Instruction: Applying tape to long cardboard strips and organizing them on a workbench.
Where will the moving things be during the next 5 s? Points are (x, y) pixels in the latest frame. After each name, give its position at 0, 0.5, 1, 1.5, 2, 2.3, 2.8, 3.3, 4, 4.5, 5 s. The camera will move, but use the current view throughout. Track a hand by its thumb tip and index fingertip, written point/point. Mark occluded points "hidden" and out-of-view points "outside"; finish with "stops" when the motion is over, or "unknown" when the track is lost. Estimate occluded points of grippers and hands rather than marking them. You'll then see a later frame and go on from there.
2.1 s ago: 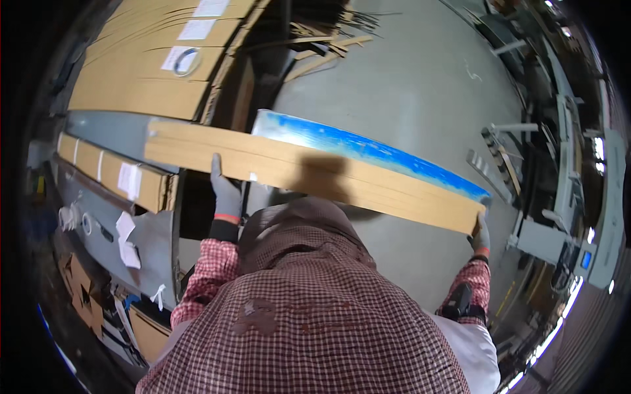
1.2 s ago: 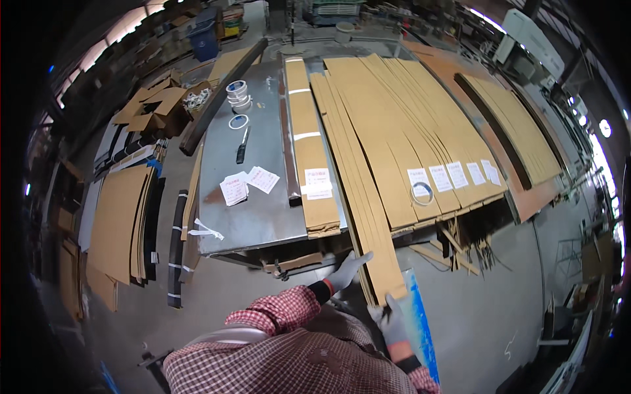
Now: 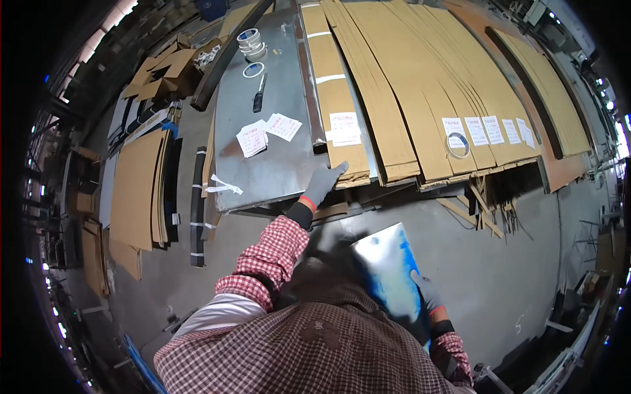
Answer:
taped bundle of cardboard strips: (331, 84) (333, 83) (336, 136) (353, 168) (372, 207) (379, 204) (377, 198) stops
strip of white tape: (310, 5) (309, 5) (306, 38) (314, 51) hidden hidden hidden hidden hidden hidden hidden
strip of white tape: (318, 34) (318, 34) (323, 92) (335, 116) (351, 136) stops
blue-topped metal stand: (396, 281) (422, 332) stops
left hand: (345, 163)/(342, 171) (312, 208)/(316, 206) (335, 209)/(335, 210) (357, 252)/(361, 238) (357, 214)/(374, 214) (380, 219)/(381, 218) (391, 223)/(388, 217) (389, 225)/(382, 214) (389, 224)/(383, 215) (389, 225)/(379, 215) (392, 225)/(377, 215)
right hand: (413, 273)/(406, 282) (334, 160)/(363, 130) (372, 288)/(398, 258) (388, 325)/(406, 292) (422, 345)/(415, 316) (419, 229)/(413, 225) (404, 224)/(399, 221) (401, 222)/(399, 222) stops

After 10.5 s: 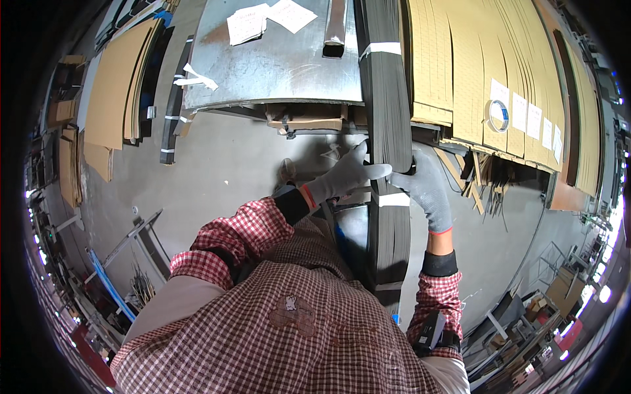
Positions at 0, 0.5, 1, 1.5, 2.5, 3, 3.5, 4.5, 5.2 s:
taped bundle of cardboard strips: (390, 128) (391, 128) (391, 128) (391, 128) (391, 128) (391, 126) (386, 194) (393, 193) (391, 191)
strip of white tape: hidden hidden hidden hidden outside outside (376, 53) hidden (364, 66)
strip of white tape: (383, 48) (382, 48) (382, 48) (382, 47) (386, 49) (389, 80) (386, 197) hidden hidden
left hand: (386, 168)/(379, 150) (385, 168)/(380, 151) (388, 168)/(378, 147) (387, 168)/(379, 150) (383, 152)/(370, 131) (361, 170)/(365, 176) (350, 71)/(352, 61) (389, 66)/(383, 60) (386, 65)/(388, 66)
right hand: (393, 174)/(401, 160) (394, 174)/(401, 161) (393, 173)/(401, 161) (393, 173)/(401, 160) (398, 170)/(392, 156) (373, 214)/(411, 184) (363, 288)/(400, 273) (361, 191)/(388, 170) (374, 187)/(387, 168)

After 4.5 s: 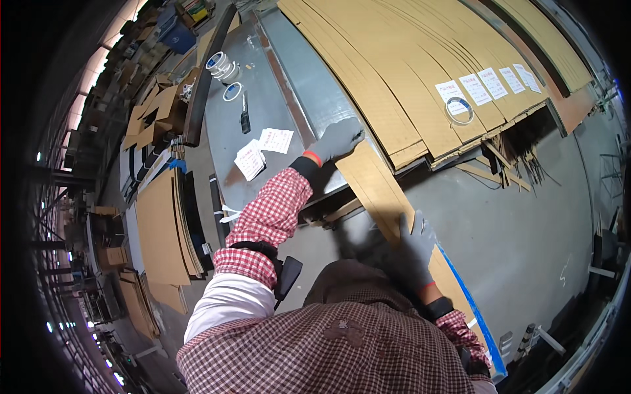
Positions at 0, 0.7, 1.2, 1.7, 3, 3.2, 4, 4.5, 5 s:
taped bundle of cardboard strips: (406, 231) (407, 230) (408, 228) (418, 246) (424, 289) (437, 285) (434, 287) (434, 287) (440, 291)
strip of white tape: hidden (345, 149) (347, 145) (343, 166) (401, 223) (403, 225) (395, 229) stops
left hand: (361, 137)/(355, 136) (360, 138)/(362, 137) (346, 127)/(342, 126) (363, 154)/(365, 150) (397, 218)/(395, 219) (399, 217)/(395, 222) (355, 217)/(383, 229) (374, 226)/(377, 218) (442, 271)/(441, 251)
right hand: (396, 243)/(405, 215) (406, 234)/(406, 214) (397, 245)/(405, 215) (405, 259)/(414, 231) (399, 242)/(402, 244) (361, 279)/(361, 275) (402, 307)/(398, 306) (418, 225)/(411, 222) (395, 194)/(398, 194)

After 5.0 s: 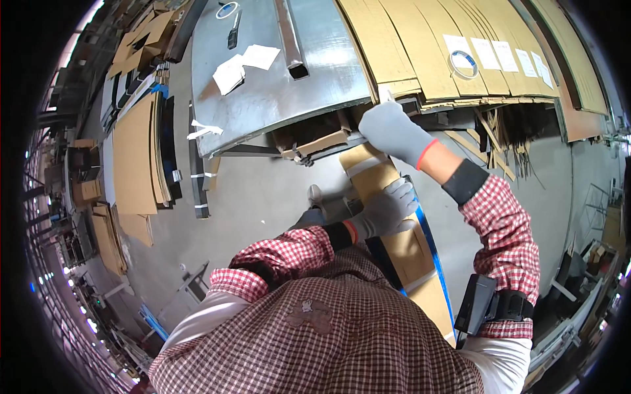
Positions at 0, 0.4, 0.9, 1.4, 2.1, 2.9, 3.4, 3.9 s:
strip of white tape: (373, 158) (364, 157) (350, 80) (299, 233) hidden hidden hidden hidden
strip of white tape: (420, 282) (418, 283) (416, 285) (413, 281) (407, 275) (407, 275) (407, 275) hidden
left hand: (412, 225)/(415, 204) (412, 226)/(415, 206) (412, 226)/(416, 206) (348, 237)/(357, 200) (294, 148)/(292, 138) (263, 130)/(277, 126) (266, 180)/(272, 178) (273, 181)/(278, 174)
right hand: (376, 128)/(380, 129) (371, 106)/(373, 106) (382, 29)/(378, 25) (324, 227)/(322, 219) (349, 226)/(358, 209) (278, 172)/(293, 152) (313, 150)/(316, 150) (315, 137)/(315, 128)

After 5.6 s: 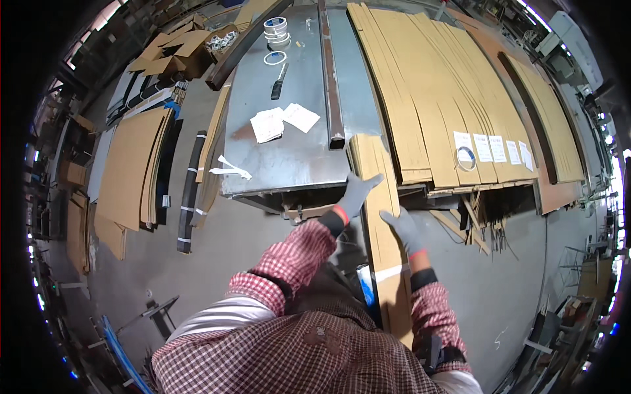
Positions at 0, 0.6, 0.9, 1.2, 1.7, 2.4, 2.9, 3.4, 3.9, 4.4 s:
taped bundle of cardboard strips: (385, 236) (380, 235) (388, 201) (368, 143) (375, 162) (385, 219) (391, 232) (388, 226) (389, 221) (389, 221)
strip of white tape: (390, 272) (387, 264) (397, 158) (367, 96) (366, 110) (392, 207) (395, 210) (379, 210) (383, 213) (369, 217)
left hand: (376, 175)/(374, 171) (368, 203)/(376, 203) (329, 175)/(328, 171) (336, 201)/(340, 203) (363, 203)/(362, 190) (391, 202)/(394, 194) (394, 200)/(392, 198) (324, 226)/(321, 222) (356, 237)/(356, 242) (317, 209)/(319, 210)
right hand: (384, 211)/(392, 203) (380, 336)/(407, 320) (363, 245)/(388, 222) (360, 295)/(391, 274) (376, 324)/(404, 304) (392, 298)/(418, 280) (375, 237)/(397, 217) (373, 241)/(396, 219) (395, 226)/(392, 221) (386, 214)/(383, 213)

